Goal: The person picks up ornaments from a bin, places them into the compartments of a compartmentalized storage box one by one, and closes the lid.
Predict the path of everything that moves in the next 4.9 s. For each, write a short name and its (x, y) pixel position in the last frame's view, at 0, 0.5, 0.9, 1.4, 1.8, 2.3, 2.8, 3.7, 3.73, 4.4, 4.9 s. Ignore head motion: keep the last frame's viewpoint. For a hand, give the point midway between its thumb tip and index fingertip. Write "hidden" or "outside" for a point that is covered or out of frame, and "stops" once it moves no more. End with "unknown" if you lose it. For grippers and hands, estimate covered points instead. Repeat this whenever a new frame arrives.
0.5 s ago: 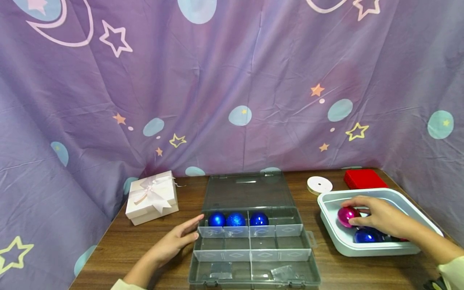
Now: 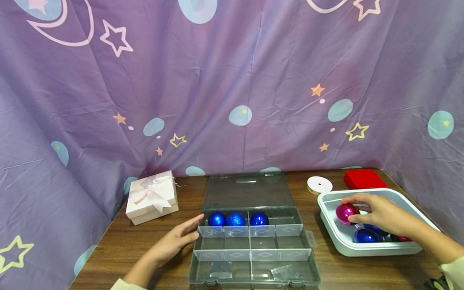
shiny pink ball ornament: (347, 213) (347, 209) (346, 205) (336, 200) (324, 199) (306, 203) (293, 205) (288, 213) (288, 213) (280, 219) (286, 219)
right hand: (348, 209) (348, 205) (346, 202) (337, 197) (325, 197) (308, 200) (295, 199) (290, 209) (290, 209) stops

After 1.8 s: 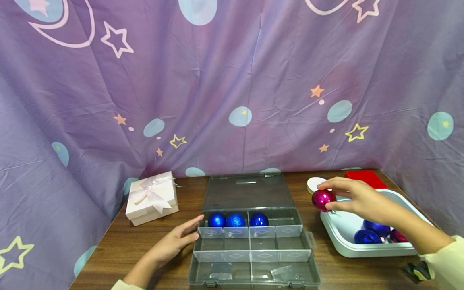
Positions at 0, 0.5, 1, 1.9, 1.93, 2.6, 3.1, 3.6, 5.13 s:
shiny pink ball ornament: (324, 200) (305, 204) (293, 205) (288, 214) (288, 214) (280, 220) (286, 220) stops
right hand: (325, 198) (307, 200) (295, 200) (290, 210) (290, 210) (288, 213) (289, 213) (289, 211) (328, 205)

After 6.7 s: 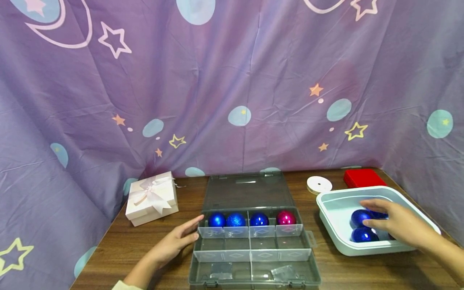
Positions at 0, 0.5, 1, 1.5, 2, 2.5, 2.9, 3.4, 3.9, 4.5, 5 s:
matte blue ball ornament: (362, 220) (353, 218) (344, 216) (344, 215) (347, 211) (348, 205) (345, 203) (331, 203) (311, 207) (287, 215) (263, 226)
right hand: (363, 211) (357, 214) (345, 212) (344, 212) (346, 207) (348, 201) (346, 198) (332, 197) (312, 201) (288, 211) (265, 223)

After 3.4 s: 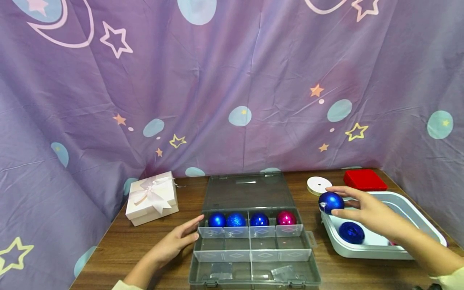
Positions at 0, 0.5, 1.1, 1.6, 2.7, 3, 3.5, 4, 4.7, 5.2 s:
matte blue ball ornament: (331, 203) (312, 207) (288, 215) (263, 226) (219, 236) (214, 237) (213, 238) (208, 241) stops
right hand: (332, 198) (312, 202) (288, 211) (266, 223) (222, 233) (218, 233) (219, 235) (219, 236) (219, 236) (221, 233)

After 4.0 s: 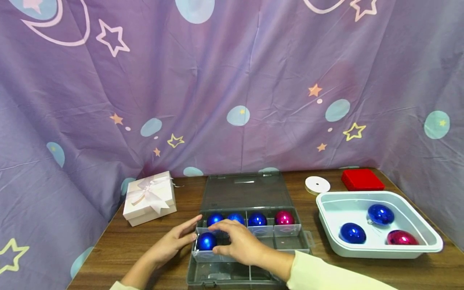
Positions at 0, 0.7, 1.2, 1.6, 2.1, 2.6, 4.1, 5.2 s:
right hand: (217, 236) (217, 236) (219, 233) (226, 231) (248, 226) (273, 222) (338, 213) (345, 226)

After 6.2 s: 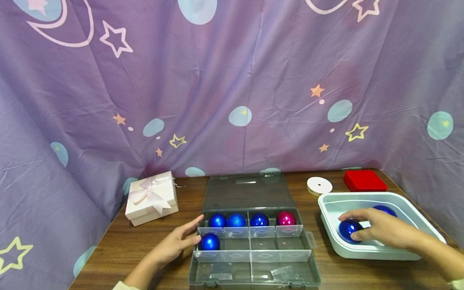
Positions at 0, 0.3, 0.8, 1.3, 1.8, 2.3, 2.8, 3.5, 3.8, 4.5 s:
glossy dark blue ball ornament: (351, 231) (350, 226) (347, 218) (333, 213) (308, 218) (278, 226) (255, 231) (240, 237) (239, 237) (233, 241)
right hand: (348, 226) (347, 222) (345, 213) (332, 210) (306, 214) (277, 223) (257, 229) (244, 233) stops

